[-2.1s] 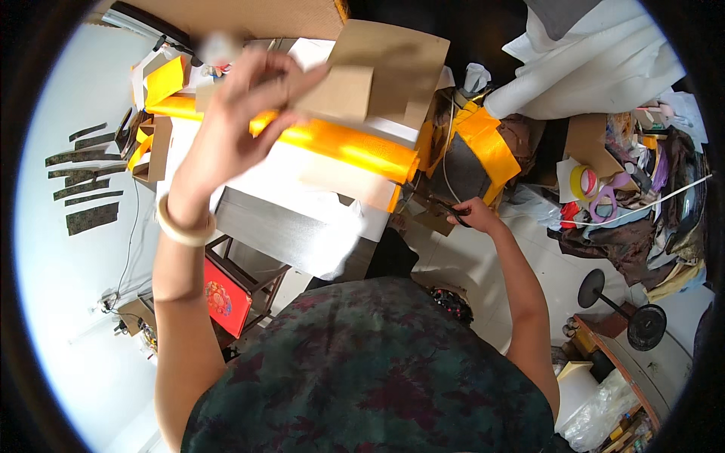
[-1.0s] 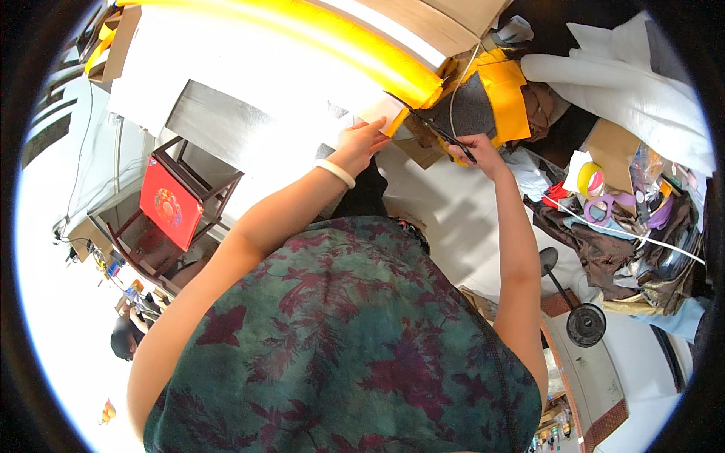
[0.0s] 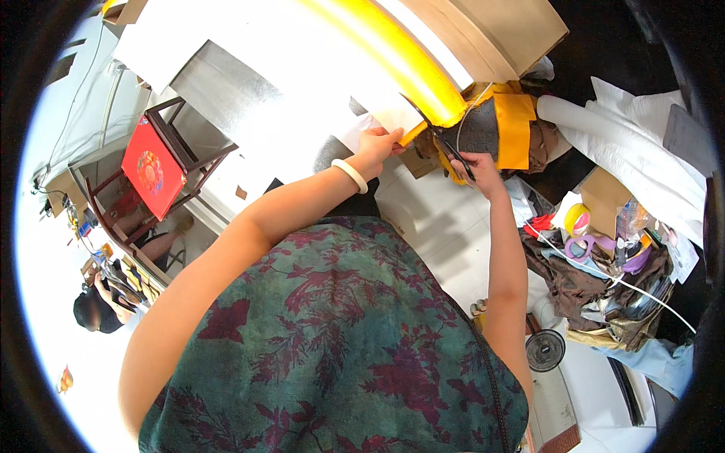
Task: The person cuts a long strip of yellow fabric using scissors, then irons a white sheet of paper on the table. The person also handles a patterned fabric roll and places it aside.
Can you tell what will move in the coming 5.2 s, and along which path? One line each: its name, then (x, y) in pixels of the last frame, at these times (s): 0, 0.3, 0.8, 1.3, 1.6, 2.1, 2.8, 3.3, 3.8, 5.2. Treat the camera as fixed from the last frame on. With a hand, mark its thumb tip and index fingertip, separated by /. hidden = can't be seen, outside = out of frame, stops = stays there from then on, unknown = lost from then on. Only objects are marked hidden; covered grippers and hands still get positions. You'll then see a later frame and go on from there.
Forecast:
black scissors: (441, 140) (438, 136) (435, 131) (429, 122) (425, 118) (418, 108) (410, 102) (413, 102) (409, 109) (415, 89)
yellow patterned fabric roll: (385, 43) (385, 43) (385, 43) (385, 43) (385, 43) (385, 43) (385, 43) (385, 43) outside outside
long white-backed yellow fabric strip: (392, 114) (391, 114) (390, 111) (389, 108) (391, 110) (394, 108) (395, 109) (384, 110) (330, 58) (336, 46)
left hand: (401, 129)/(401, 134) (403, 130)/(403, 134) (404, 131)/(404, 135) (406, 131)/(405, 135) (406, 131)/(406, 137) (407, 133)/(407, 139) (409, 133)/(408, 141) (400, 131)/(395, 140) outside (331, 93)/(347, 74)
right hand: (451, 162)/(449, 161) (447, 156)/(445, 154) (442, 150)/(440, 148) (435, 143)/(434, 143) (435, 142)/(434, 142) (427, 133)/(427, 133) (421, 122)/(424, 132) (420, 126)/(427, 133) (414, 135)/(422, 134) (423, 111)/(425, 116)

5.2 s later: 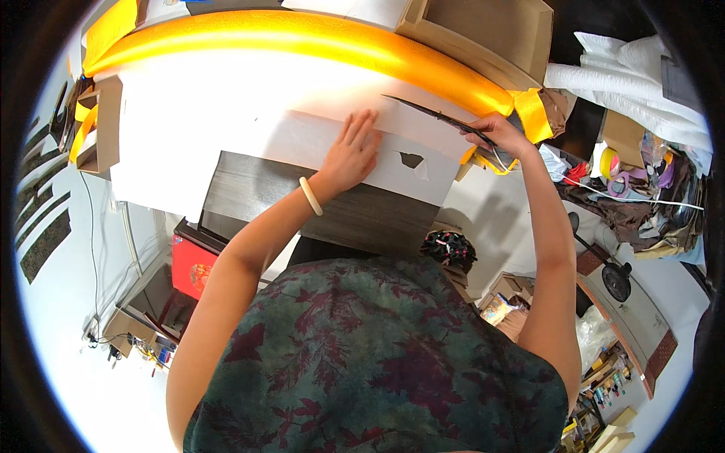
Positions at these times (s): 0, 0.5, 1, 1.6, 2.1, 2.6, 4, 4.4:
black scissors: (445, 118) (442, 117) (433, 114) (420, 107) (393, 97) (371, 92) (345, 88) (325, 84)
long white-backed yellow fabric strip: (351, 104) (351, 105) (347, 109) (338, 108) (331, 108) (325, 109) (288, 97) (284, 96)
left hand: (374, 155)/(381, 131) (377, 155)/(379, 129) (381, 163)/(381, 130) (385, 167)/(379, 142) (385, 167)/(384, 132) (386, 168)/(387, 127) (301, 141)/(291, 113) (300, 143)/(291, 114)
right hand: (464, 138)/(464, 139) (461, 138)/(459, 134) (453, 139)/(451, 131) (443, 134)/(439, 124) (417, 122)/(414, 116) (391, 114)/(389, 111) (365, 107)/(367, 107) (345, 101)/(346, 103)

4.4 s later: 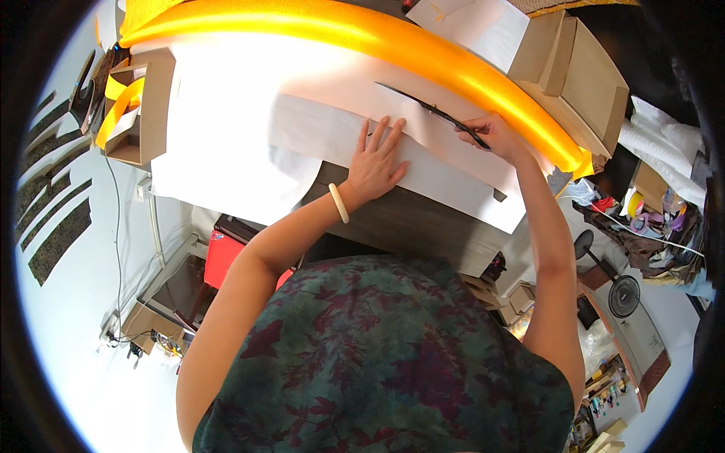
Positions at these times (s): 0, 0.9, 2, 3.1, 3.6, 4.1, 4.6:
black scissors: (437, 111) (401, 90) (378, 82) (344, 70) (324, 64) (307, 58) (299, 57)
long white-backed yellow fabric strip: (385, 110) (370, 105) (355, 100) (327, 91) (317, 91) stops
left hand: (405, 165)/(397, 133) (406, 170)/(404, 132) (320, 129)/(316, 111) (332, 135)/(324, 101) (330, 137)/(322, 99) (330, 141)/(322, 104) (327, 143)/(323, 108)
right hand: (458, 135)/(454, 134) (423, 114)/(420, 109) (399, 105)/(400, 105) (366, 89)/(369, 90) (344, 84)/(346, 84) (324, 75)/(331, 76) (316, 73)/(323, 73)

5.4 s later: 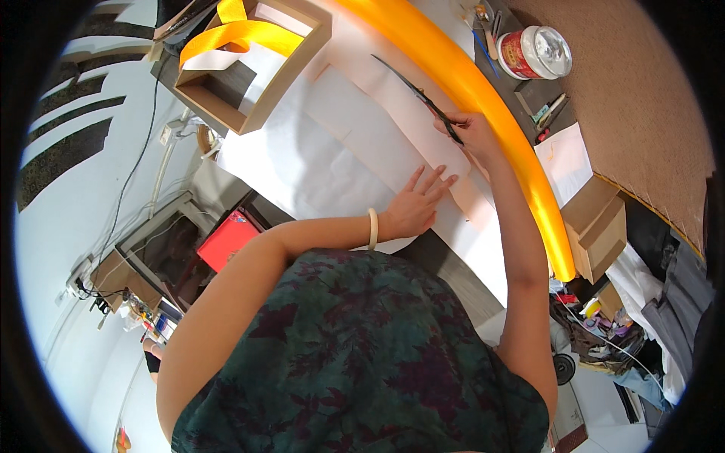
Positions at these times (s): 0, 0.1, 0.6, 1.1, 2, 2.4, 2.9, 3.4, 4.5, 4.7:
black scissors: (425, 99) (424, 98) (409, 88) (403, 86) (317, 129) (305, 119) (316, 104) (318, 101) (334, 144) (333, 138)
long white-backed yellow fabric strip: (439, 156) (440, 156) (430, 150) (421, 142) (436, 146) stops
left hand: (433, 214)/(450, 186) (432, 215)/(450, 188) (429, 216)/(449, 189) (426, 217)/(445, 191) (286, 110)/(294, 98) (273, 109)/(282, 102) (276, 110)/(285, 103) (276, 109)/(283, 104) (284, 112)/(297, 102) (320, 125)/(331, 114)
right hand: (436, 127)/(435, 124) (433, 126)/(432, 123) (418, 111)/(417, 112) (411, 106)/(410, 106) (292, 157)/(292, 153) (279, 134)/(274, 134) (289, 115)/(286, 113) (290, 111)/(287, 109) (326, 185)/(339, 171) (424, 151)/(439, 133)

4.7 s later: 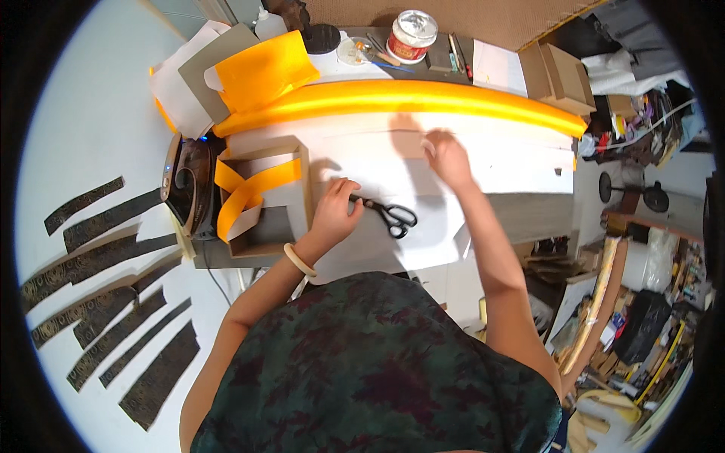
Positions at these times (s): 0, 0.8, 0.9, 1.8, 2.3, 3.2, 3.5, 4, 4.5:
yellow patterned fabric roll: (408, 96) (417, 101) (421, 100) (470, 180) (518, 218) (639, 259) (627, 261) (634, 263) (647, 268)
left hand: (358, 199)/(357, 187) (403, 84)/(398, 90) (409, 83)/(400, 88) (489, 201)/(481, 122) (594, 213)/(616, 187) (679, 232)/(674, 237) (667, 229)/(662, 233) (668, 240)/(663, 242) (681, 234)/(679, 239)
right hand: (426, 158)/(422, 139) (459, 121)/(464, 93) (465, 117)/(470, 92) (535, 257)/(581, 222) (557, 352)/(582, 292) (617, 313)/(623, 302) (618, 311)/(624, 310) (629, 300)/(638, 307) (649, 302)/(653, 303)

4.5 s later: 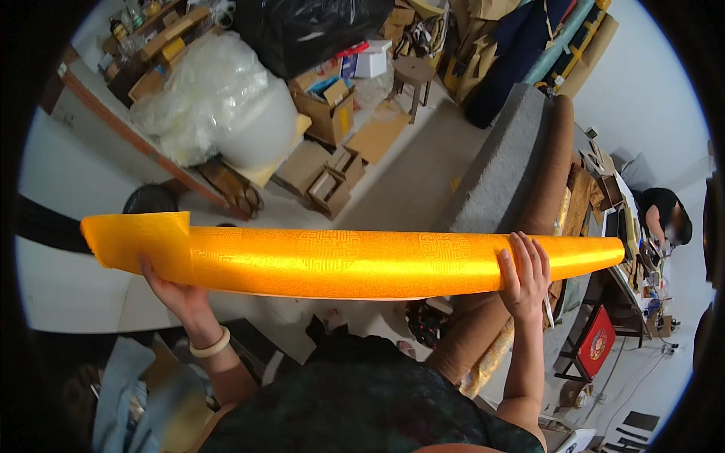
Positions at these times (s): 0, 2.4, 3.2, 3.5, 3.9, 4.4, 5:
yellow patterned fabric roll: (362, 264) outside hidden hidden hidden hidden hidden
left hand: (142, 264)/(153, 234) outside unknown
right hand: (505, 262)/(504, 249) outside unknown

